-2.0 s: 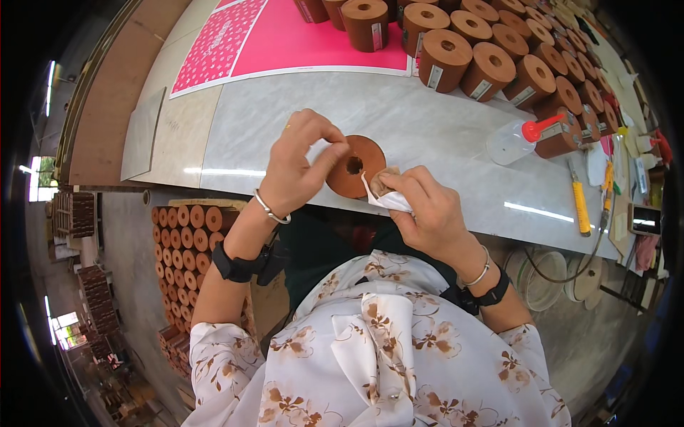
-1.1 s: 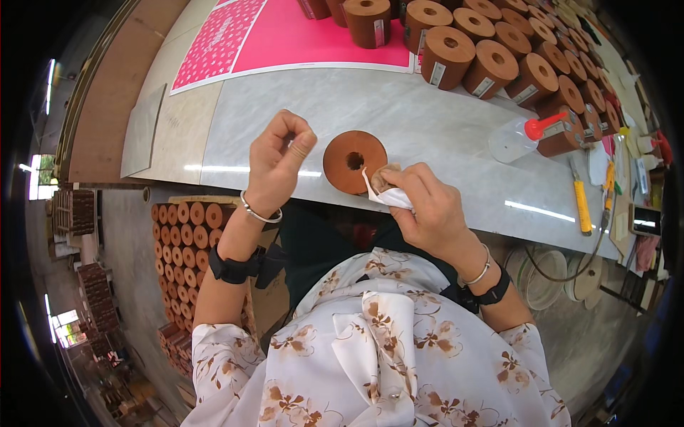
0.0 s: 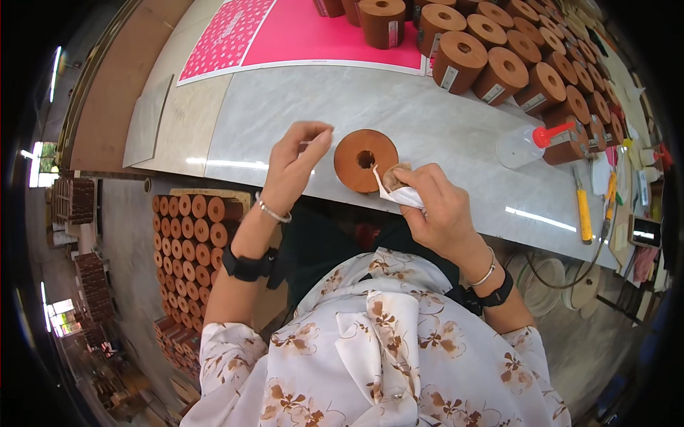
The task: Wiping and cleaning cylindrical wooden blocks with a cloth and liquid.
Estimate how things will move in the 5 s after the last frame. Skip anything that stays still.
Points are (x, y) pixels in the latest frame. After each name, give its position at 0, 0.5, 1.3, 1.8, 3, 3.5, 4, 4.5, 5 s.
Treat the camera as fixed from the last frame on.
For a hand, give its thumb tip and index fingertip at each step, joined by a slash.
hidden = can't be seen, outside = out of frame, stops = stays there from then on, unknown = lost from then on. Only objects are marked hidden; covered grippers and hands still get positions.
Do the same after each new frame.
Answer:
brown wooden cylinder block with metal strips: (366, 161) (366, 161) (366, 153) (374, 160) (385, 155) (373, 152) (377, 155) (374, 168) (400, 141)
stained white cloth: (398, 188) (397, 188) (396, 181) (423, 155) (410, 130) (335, 177) (399, 120) (382, 142) (366, 154)
left hand: (327, 138)/(329, 129) (354, 121)/(354, 129) (376, 190)/(353, 137) (381, 181)/(350, 143) (391, 186)/(362, 142) (361, 184)/(326, 146) (372, 180)/(339, 142) (380, 196)/(348, 151) (388, 183)/(362, 142)
right hand: (408, 204)/(400, 177) (406, 201)/(399, 176) (407, 199)/(398, 172) (421, 161)/(420, 138) (412, 137)/(411, 124) (351, 177)/(353, 161) (355, 170)/(358, 157) (382, 155)/(381, 139) (370, 152)/(373, 141)

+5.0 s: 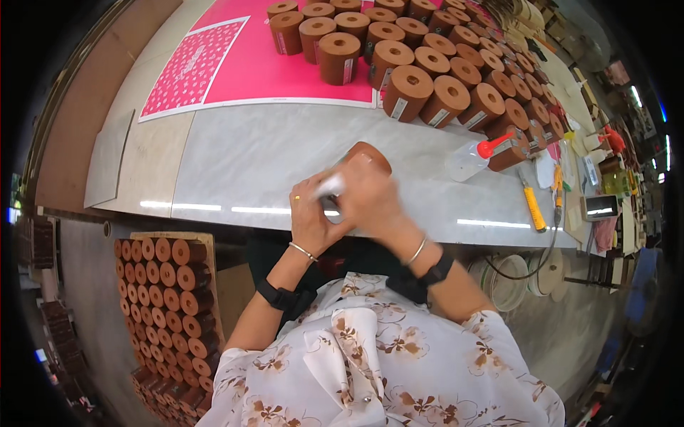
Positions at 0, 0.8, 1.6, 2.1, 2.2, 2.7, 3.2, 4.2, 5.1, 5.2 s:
brown wooden cylinder block with metal strips: (361, 171) (358, 170) (365, 175) (368, 193) (369, 191) (362, 184) (366, 190) (338, 190) (335, 201) (339, 197)
stained white cloth: (331, 186) (327, 198) (336, 202) (380, 162) (390, 158) (370, 165) (386, 166) (322, 232) (314, 190) (329, 172)
left hand: (350, 211)/(324, 175) (353, 209)/(328, 170) (360, 217)/(331, 177) (367, 222)/(342, 180) (369, 226)/(340, 181) (359, 217)/(338, 174) (372, 225)/(338, 181) (354, 222)/(317, 168) (358, 225)/(328, 172) (359, 225)/(328, 174)
right hand: (334, 184)/(337, 173) (346, 185)/(341, 174) (352, 191)/(350, 176) (377, 177)/(378, 163) (391, 161)/(391, 149) (369, 175)/(368, 162) (380, 175)/(383, 164) (334, 220)/(326, 210) (337, 192)/(316, 178) (346, 186)/(330, 171)

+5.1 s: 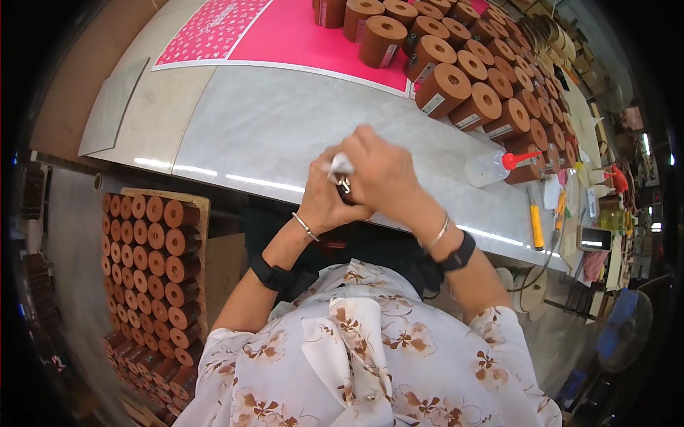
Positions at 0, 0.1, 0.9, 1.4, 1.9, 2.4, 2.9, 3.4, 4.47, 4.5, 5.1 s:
brown wooden cylinder block with metal strips: (355, 181) (359, 179) (357, 176) (357, 176) (353, 177) (358, 177) (365, 171) (303, 189) (109, 338) (109, 337) (111, 330)
stained white cloth: (340, 165) (358, 151) (378, 167) (371, 141) (345, 176) (346, 144) (399, 237) (403, 217) hidden hidden hidden
left hand: (375, 209)/(352, 151) (375, 210)/(351, 153) (371, 206)/(347, 149) (374, 206)/(351, 150) (371, 205)/(352, 150) (374, 206)/(352, 151) (377, 202)/(351, 144) (328, 220)/(279, 181) (104, 325)/(114, 354) (104, 324)/(114, 353) (108, 318)/(115, 346)
right hand: (362, 172)/(346, 154) (372, 168)/(360, 150) (385, 175)/(381, 153) (377, 146)/(376, 137) (366, 168)/(359, 154) (356, 155)/(353, 144) (404, 235)/(398, 223) (407, 217)/(397, 212) (352, 235)/(343, 214) (349, 234)/(340, 214) (328, 224)/(330, 223)

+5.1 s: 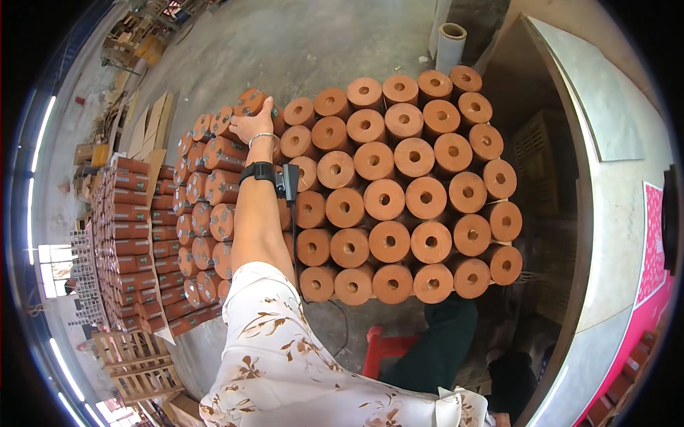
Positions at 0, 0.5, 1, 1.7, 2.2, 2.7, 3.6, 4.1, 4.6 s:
stained white cloth: hidden hidden hidden (475, 422) outside outside outside outside outside
left hand: (272, 100)/(232, 118) (276, 119)/(254, 132) (273, 123)/(268, 131) (245, 102)/(237, 105) (613, 318)/(621, 293) outside outside outside outside
right hand: (489, 421)/(487, 415) (485, 424)/(489, 416) (488, 423)/(491, 416) outside/(478, 423) outside outside outside outside outside

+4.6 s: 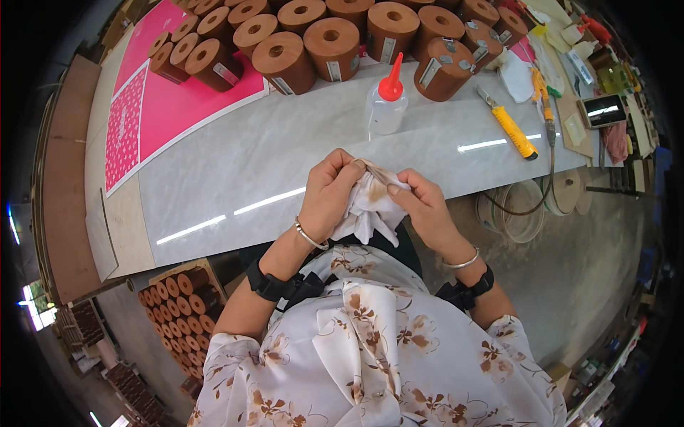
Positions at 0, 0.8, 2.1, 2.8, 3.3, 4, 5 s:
stained white cloth: (371, 205) (387, 209) (387, 176) (439, 159) (458, 158) (450, 162) (444, 160)
clear squeeze bottle with red nozzle: (387, 108) (387, 108) (387, 108) (387, 108) (380, 117) (354, 95) (359, 102)
left hand: (360, 164)/(361, 174) (379, 199)/(374, 160) (392, 176)/(383, 153) (384, 134)/(356, 93) (372, 136)/(378, 88) (325, 113)/(362, 69) (320, 115)/(363, 75)
right hand: (390, 190)/(385, 189) (404, 164)/(400, 169) (402, 169)/(393, 145) (448, 155)/(433, 150) (468, 153)/(453, 146) (460, 158)/(445, 150) (453, 155)/(438, 146)

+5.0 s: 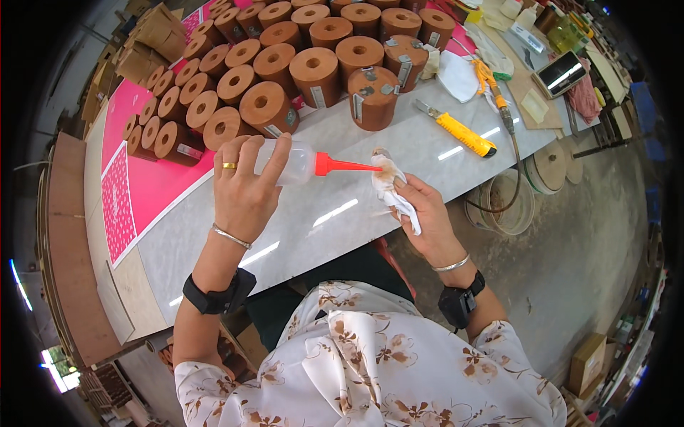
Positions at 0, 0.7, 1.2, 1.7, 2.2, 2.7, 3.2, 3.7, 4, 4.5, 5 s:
stained white cloth: (392, 187) (426, 178) (435, 196) (367, 207) (241, 233) (223, 248) (202, 210) (228, 211) (207, 212) (223, 210) (225, 195)
clear squeeze bottle with red nozzle: (289, 162) (340, 160) (348, 154) stops
brown wooden cylinder block with metal strips: (227, 129) (227, 129) (227, 129) (225, 147) (218, 236) (220, 231) (222, 237) (224, 234) (220, 239) stops
left hand: (267, 177)/(287, 136) (349, 182)/(332, 138) (284, 171)/(248, 156) (264, 156)/(228, 144) (265, 235)/(222, 217) (271, 231)/(225, 218) (270, 232)/(228, 217) (271, 232)/(227, 216) (269, 232)/(224, 218) stops
right hand: (398, 180)/(384, 175) (434, 177)/(420, 168) (431, 200)/(423, 178) (375, 199)/(355, 187) (260, 236)/(236, 226) (235, 237)/(211, 241) (229, 218)/(207, 219) (245, 218)/(221, 218) (231, 228)/(213, 225) (242, 217)/(222, 213) (239, 202)/(221, 197)

